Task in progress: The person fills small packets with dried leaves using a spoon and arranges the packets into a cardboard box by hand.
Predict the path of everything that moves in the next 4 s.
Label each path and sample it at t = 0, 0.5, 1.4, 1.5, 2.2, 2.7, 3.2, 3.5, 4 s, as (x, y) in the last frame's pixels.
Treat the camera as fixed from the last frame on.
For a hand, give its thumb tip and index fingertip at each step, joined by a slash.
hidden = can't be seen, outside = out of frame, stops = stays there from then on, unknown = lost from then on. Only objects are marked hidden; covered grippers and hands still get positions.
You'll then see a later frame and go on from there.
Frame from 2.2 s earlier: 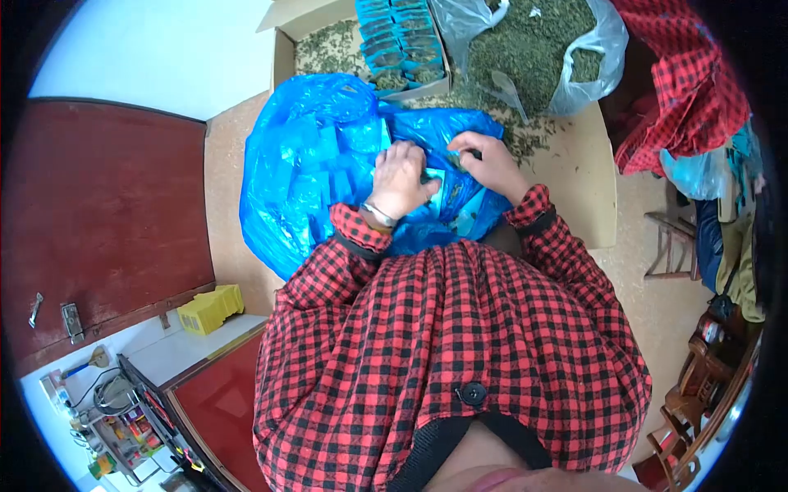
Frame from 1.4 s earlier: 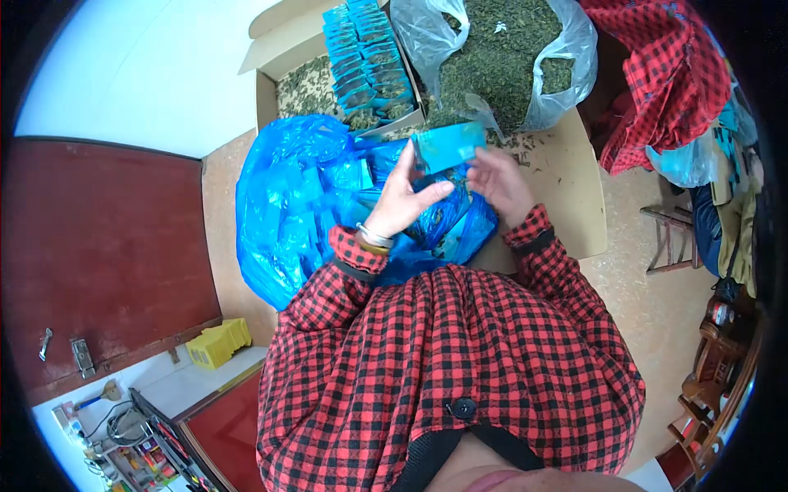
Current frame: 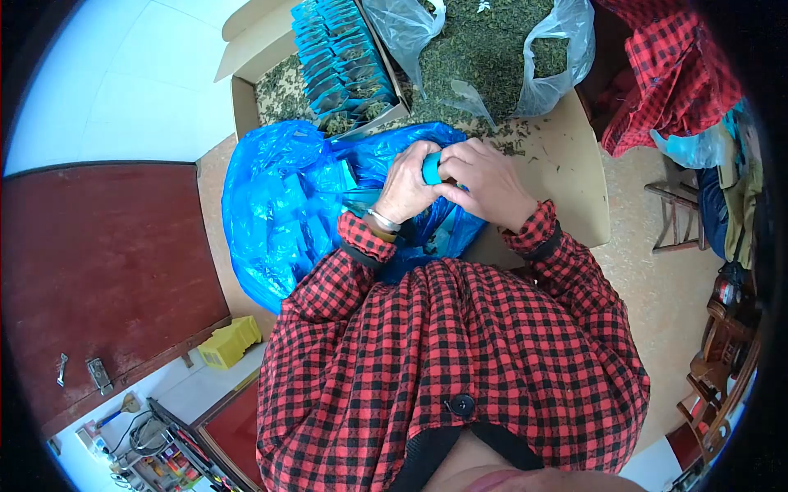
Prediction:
small teal packet: (432, 169) (433, 153) (450, 116) (449, 113) stops
clear plastic spoon: (468, 95) (468, 95) (474, 102) (472, 99) (455, 81) (480, 63) (473, 98) (481, 80) (473, 50)
left hand: (450, 182)/(439, 153) (448, 172)/(427, 121) (476, 138)/(441, 95) (473, 131)/(437, 94) (457, 124)/(425, 95) stops
right hand: (448, 189)/(445, 175) (440, 171)/(445, 162) (488, 124)/(488, 106) (487, 120)/(485, 101) (475, 96)/(473, 85) (497, 70)/(495, 63) (498, 117)/(493, 106) (501, 100)/(498, 89) (491, 51)/(486, 49)

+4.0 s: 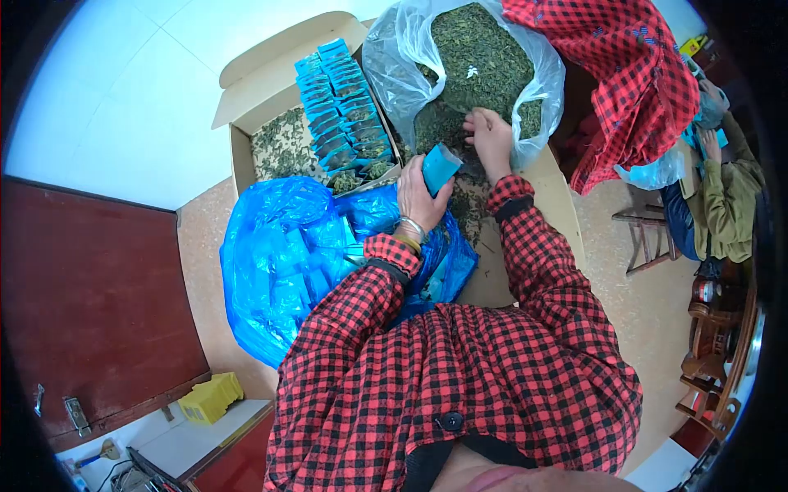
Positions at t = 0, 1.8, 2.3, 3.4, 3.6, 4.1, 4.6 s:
clear plastic spoon: (458, 112) (477, 140) (488, 123) (467, 112) (461, 138) (457, 164) (466, 132)
right hand: (475, 113)/(470, 111) (495, 163)/(493, 152) (503, 137)/(502, 131) (490, 128)/(487, 121) (489, 155)/(487, 145) (470, 165)/(466, 164) (495, 145)/(490, 139)

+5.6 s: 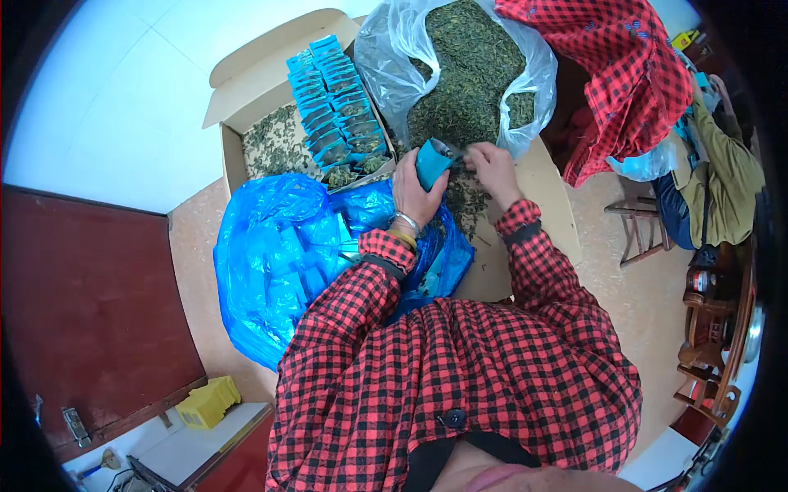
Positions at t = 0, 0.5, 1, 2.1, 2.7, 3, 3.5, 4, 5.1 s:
small teal packet: (433, 162) (433, 162) (432, 165) (400, 206) (271, 106) (283, 90) stops
small teal packet: hidden hidden hidden hidden hidden hidden hidden (355, 259) (439, 203)
left hand: (443, 172)/(416, 148) (443, 173)/(414, 148) (440, 174)/(418, 149) (399, 226)/(385, 210) (266, 107)/(264, 99) (283, 101)/(281, 100) (276, 93)/(271, 95) (246, 98)/(242, 87) (451, 216)/(433, 174)
right hand: (478, 144)/(474, 142) (488, 153)/(484, 144) (469, 160)/(468, 135) (410, 223)/(405, 200) (425, 222)/(419, 209) (424, 219)/(418, 209) (421, 227)/(413, 217) (366, 260)/(351, 246) (463, 216)/(458, 201)

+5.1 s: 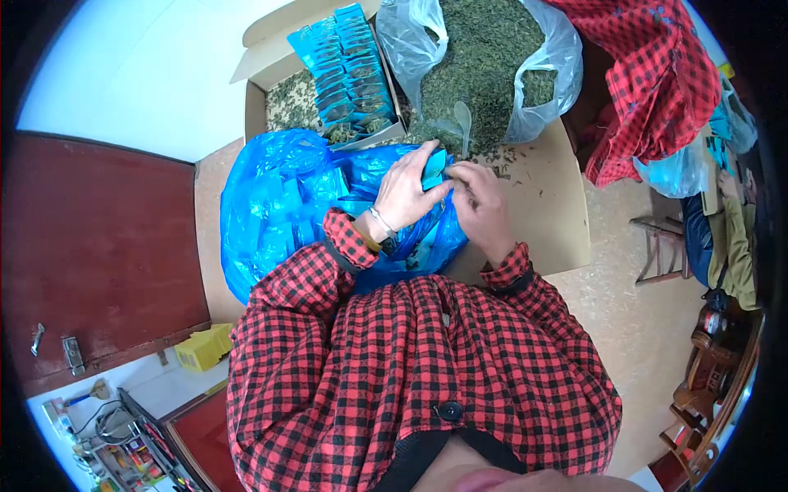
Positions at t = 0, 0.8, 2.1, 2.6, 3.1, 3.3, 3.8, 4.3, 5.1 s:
small teal packet: (435, 170) (422, 174) (438, 146) (431, 139) stops
clear plastic spoon: (464, 121) (464, 121) (469, 112) (468, 112) (442, 109) (465, 111) (459, 129) (461, 108) (466, 114)
left hand: (448, 186)/(434, 141) (442, 187)/(418, 134) (456, 161)/(422, 119) (445, 149)/(415, 117) (445, 149)/(415, 117) stops
right hand: (457, 186)/(452, 169) (448, 189)/(425, 164) (466, 153)/(460, 129) (468, 139)/(469, 120) (458, 123)/(457, 117) (476, 120)/(475, 116) (475, 119)/(473, 114) (481, 121)/(479, 114) (479, 128)/(478, 122)

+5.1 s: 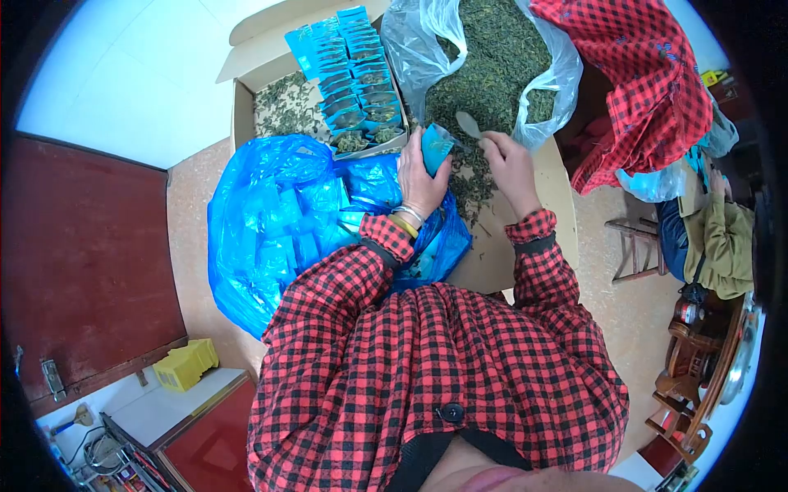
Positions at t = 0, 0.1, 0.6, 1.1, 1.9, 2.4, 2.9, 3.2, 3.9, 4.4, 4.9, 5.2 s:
clear plastic spoon: (470, 127) (452, 133) (466, 102) (470, 127) (469, 116) (463, 141) (469, 103) (463, 129) (469, 129) (442, 128) (471, 109) (469, 131)
right hand: (486, 142)/(484, 135) (473, 136)/(469, 134) (491, 119)/(488, 114) (490, 144)/(487, 138) (495, 135)/(493, 128) (485, 144)/(483, 141) (494, 116)/(492, 111) (489, 146)/(482, 136) (498, 133)/(491, 124) (465, 136)/(461, 132) (497, 125)/(494, 117) (493, 151)/(487, 142)

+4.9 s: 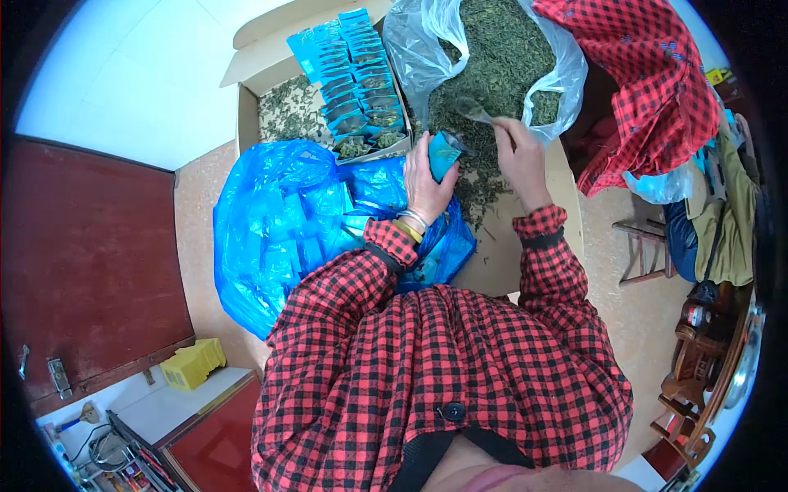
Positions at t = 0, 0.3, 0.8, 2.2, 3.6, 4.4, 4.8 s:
small teal packet: (443, 155) (442, 155) (441, 155) (410, 192) (305, 66) hidden hidden
clear plastic spoon: (474, 112) (472, 136) (483, 136) (460, 135) stops
right hand: (500, 128)/(497, 120) (496, 155)/(490, 146) (499, 146)/(500, 141) (426, 197)/(422, 189) (438, 209)/(428, 189) (449, 274)/(431, 248) (440, 294)/(424, 282)

